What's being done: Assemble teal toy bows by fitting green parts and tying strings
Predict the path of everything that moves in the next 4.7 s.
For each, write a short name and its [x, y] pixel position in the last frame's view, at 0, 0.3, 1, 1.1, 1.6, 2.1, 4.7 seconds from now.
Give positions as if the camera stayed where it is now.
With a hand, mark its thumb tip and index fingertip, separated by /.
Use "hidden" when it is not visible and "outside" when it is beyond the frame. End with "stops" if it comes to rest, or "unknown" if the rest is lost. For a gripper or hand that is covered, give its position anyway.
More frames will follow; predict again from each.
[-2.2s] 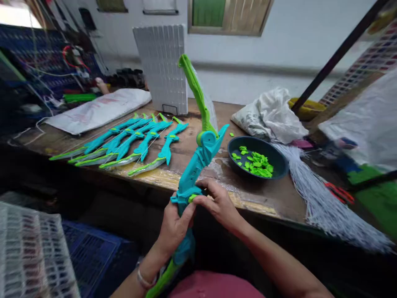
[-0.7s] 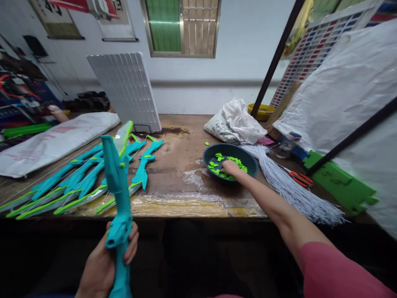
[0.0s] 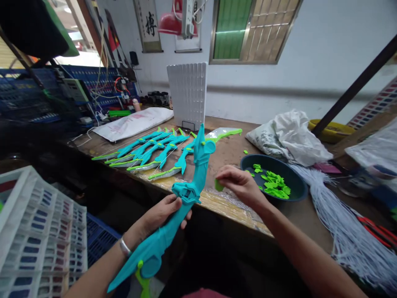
teal toy bow with green limbs: [187, 194] [194, 208] [194, 213] [195, 215] [195, 229] [194, 228] [199, 244]
small green plastic cap: [219, 185] [201, 207] [196, 208] [196, 210] hidden hidden [200, 245]
left hand: [183, 198]/[189, 208] [196, 210]/[198, 219] [203, 219]/[201, 221] [204, 220]/[202, 221] [202, 240]/[195, 241] [199, 236]/[196, 231] unknown
right hand: [217, 179]/[215, 179] [197, 201]/[199, 203] [196, 209]/[192, 207] [196, 211]/[191, 200] [194, 241]/[199, 229] [193, 237]/[196, 225] [203, 249]/[199, 241]

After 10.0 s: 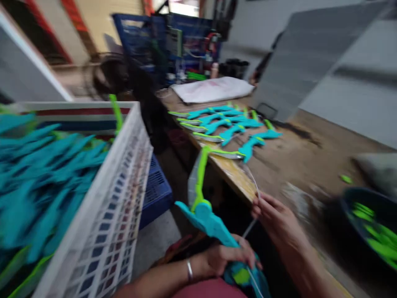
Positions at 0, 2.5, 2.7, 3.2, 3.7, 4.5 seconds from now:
teal toy bow with green limbs: [240, 272] [200, 201] [198, 202] [249, 243] [286, 282] [233, 277]
small green plastic cap: [241, 276] [198, 204] [197, 205] [248, 249] [285, 291] hidden
white bow string: hidden [291, 211] [286, 210] [383, 287] [328, 251] [215, 234]

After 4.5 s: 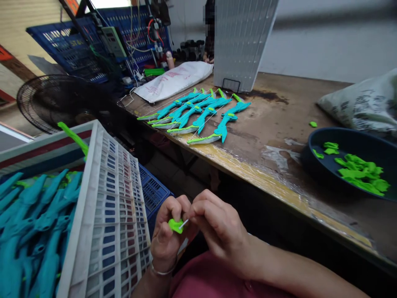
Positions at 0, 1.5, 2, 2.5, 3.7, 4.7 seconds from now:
teal toy bow with green limbs: [208, 252] [230, 250] [237, 247] [255, 241] [240, 245] [238, 246]
white bow string: [185, 223] [300, 222] [314, 220] [334, 220] [324, 227] [344, 240]
left hand: [163, 228]/[177, 225] [192, 192]/[195, 191] [205, 189]/[205, 194] [207, 185]/[209, 193] [210, 187]/[207, 196] [213, 187]/[210, 198]
right hand: [196, 217]/[193, 228] [199, 205]/[195, 205] [213, 190]/[210, 197] [207, 185]/[213, 190] [215, 192]/[211, 197] [225, 199]/[225, 209]

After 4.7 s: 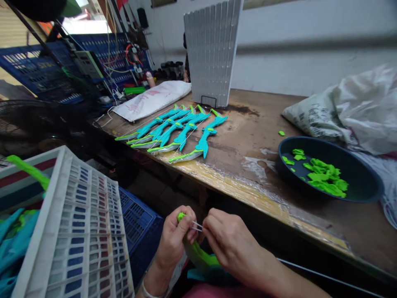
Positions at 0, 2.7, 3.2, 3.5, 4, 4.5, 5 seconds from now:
teal toy bow with green limbs: [226, 280] [219, 135] stops
teal toy bow with green limbs: hidden outside outside outside [207, 147] [220, 178] [218, 185]
white bow string: [313, 272] [206, 133] [206, 133] hidden hidden hidden hidden
small green plastic cap: hidden hidden hidden hidden [309, 168] [241, 196] [236, 192]
left hand: [192, 216]/[191, 229] outside unknown

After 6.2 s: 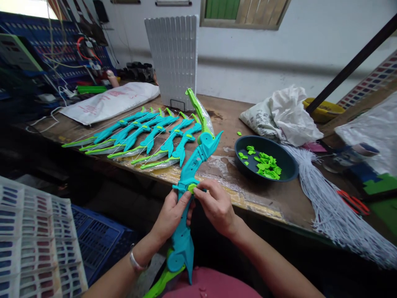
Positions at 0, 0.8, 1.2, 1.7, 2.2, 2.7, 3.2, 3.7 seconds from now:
teal toy bow with green limbs: [187, 188] [184, 202] [164, 191] [162, 192] [177, 193] [184, 215] [179, 222] [183, 233]
small green plastic cap: [192, 188] [190, 204] [159, 191] hidden hidden hidden hidden hidden
small green plastic cap: hidden hidden hidden hidden [225, 172] [186, 220] [182, 228] [186, 238]
left hand: [192, 191]/[191, 197] [190, 205]/[185, 212] [162, 188]/[164, 190] [159, 204]/[175, 197] [177, 198]/[179, 203] [186, 224]/[190, 223] [181, 233]/[186, 233] [195, 252]/[185, 244]
right hand: [199, 194]/[192, 192] [189, 209]/[195, 198] [241, 158]/[236, 160] [242, 163]/[245, 162] [229, 170]/[225, 170] [185, 216]/[183, 222] [177, 223]/[175, 229] [181, 245]/[177, 226]

